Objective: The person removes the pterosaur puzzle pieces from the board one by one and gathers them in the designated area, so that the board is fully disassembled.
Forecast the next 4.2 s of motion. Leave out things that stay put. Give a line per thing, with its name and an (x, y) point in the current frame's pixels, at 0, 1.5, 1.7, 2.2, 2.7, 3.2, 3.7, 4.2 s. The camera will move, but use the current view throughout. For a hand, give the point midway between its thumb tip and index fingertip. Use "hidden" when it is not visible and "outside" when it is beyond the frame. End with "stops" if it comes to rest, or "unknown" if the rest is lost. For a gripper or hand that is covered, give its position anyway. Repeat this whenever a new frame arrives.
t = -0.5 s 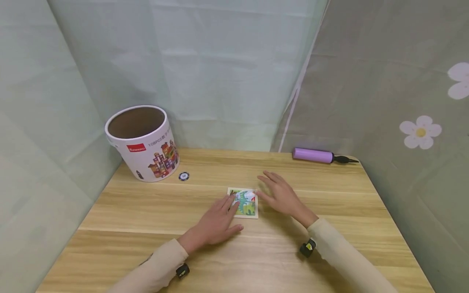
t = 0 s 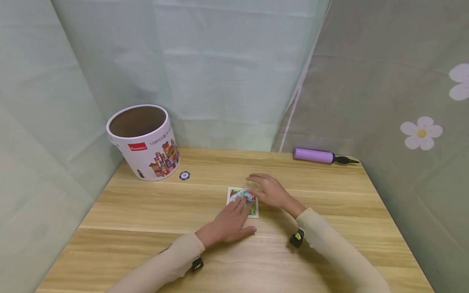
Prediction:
green-brown and white corner puzzle piece: (234, 194) (234, 194) (234, 194) (234, 194) (233, 194) (234, 194) (239, 189) (260, 187)
right hand: (239, 184) (224, 191) (224, 191) (224, 192) (223, 190) (223, 189) (231, 182) (253, 180)

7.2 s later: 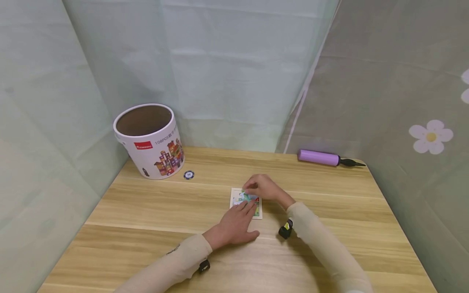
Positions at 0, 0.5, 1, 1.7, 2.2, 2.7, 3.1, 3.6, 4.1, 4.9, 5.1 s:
teal and white edge puzzle piece: (246, 195) (246, 195) (246, 195) (246, 195) (246, 195) (246, 195) (245, 195) (246, 195) (245, 195) (279, 189) (286, 190)
right hand: (236, 192) (233, 194) (233, 195) (233, 195) (233, 195) (233, 195) (235, 190) (236, 191) (235, 190) (270, 185) (277, 186)

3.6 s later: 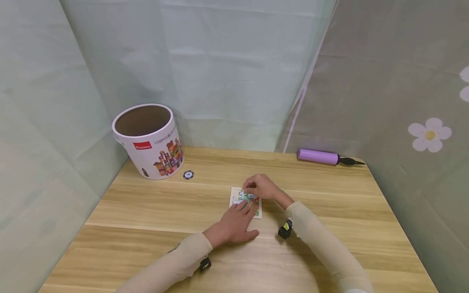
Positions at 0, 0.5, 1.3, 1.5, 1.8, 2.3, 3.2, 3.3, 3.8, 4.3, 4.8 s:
teal and white edge puzzle piece: (245, 195) (245, 195) (278, 188) (286, 189) (292, 192) stops
right hand: (236, 191) (235, 189) (270, 185) (277, 185) (284, 189) (284, 191) (263, 187) (259, 188) (246, 193) (243, 196) (243, 197)

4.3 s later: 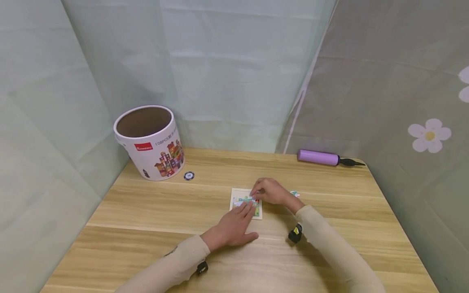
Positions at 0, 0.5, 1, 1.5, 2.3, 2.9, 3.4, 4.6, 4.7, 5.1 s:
white and red corner puzzle piece: (256, 197) (256, 197) (255, 197) (255, 196) (283, 190) (303, 192) (306, 196) hidden hidden (307, 195)
right hand: (243, 197) (243, 198) (244, 194) (245, 192) (274, 184) (294, 186) (296, 191) (276, 186) (271, 186) (254, 187)

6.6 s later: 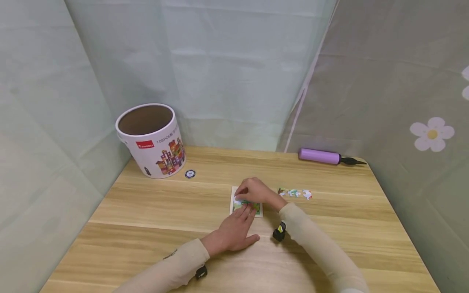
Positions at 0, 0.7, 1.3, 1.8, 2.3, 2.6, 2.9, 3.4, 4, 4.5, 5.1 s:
pale blue and white edge puzzle piece: (237, 202) (238, 201) (238, 200) (243, 197) (272, 195) (281, 199) (283, 202) stops
right hand: (227, 198) (228, 199) (227, 198) (232, 193) (261, 191) (271, 195) (273, 198) (273, 200) (272, 193) (258, 193) (245, 194)

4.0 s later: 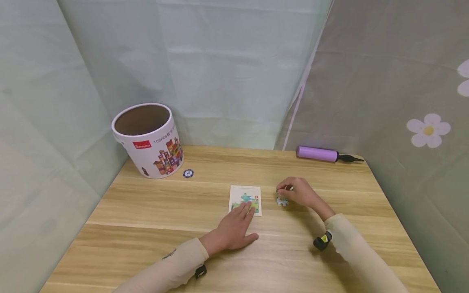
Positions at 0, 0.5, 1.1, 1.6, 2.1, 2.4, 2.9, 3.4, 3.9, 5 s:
teal pterosaur body puzzle piece: (245, 199) (245, 199) (245, 199) (245, 199) (246, 201) (246, 200) (246, 201) (245, 200) (250, 194) (290, 198)
right hand: (270, 192) (257, 192) (243, 192) (237, 195) (236, 196) (236, 197) (236, 197) (236, 196) (242, 186) (284, 191)

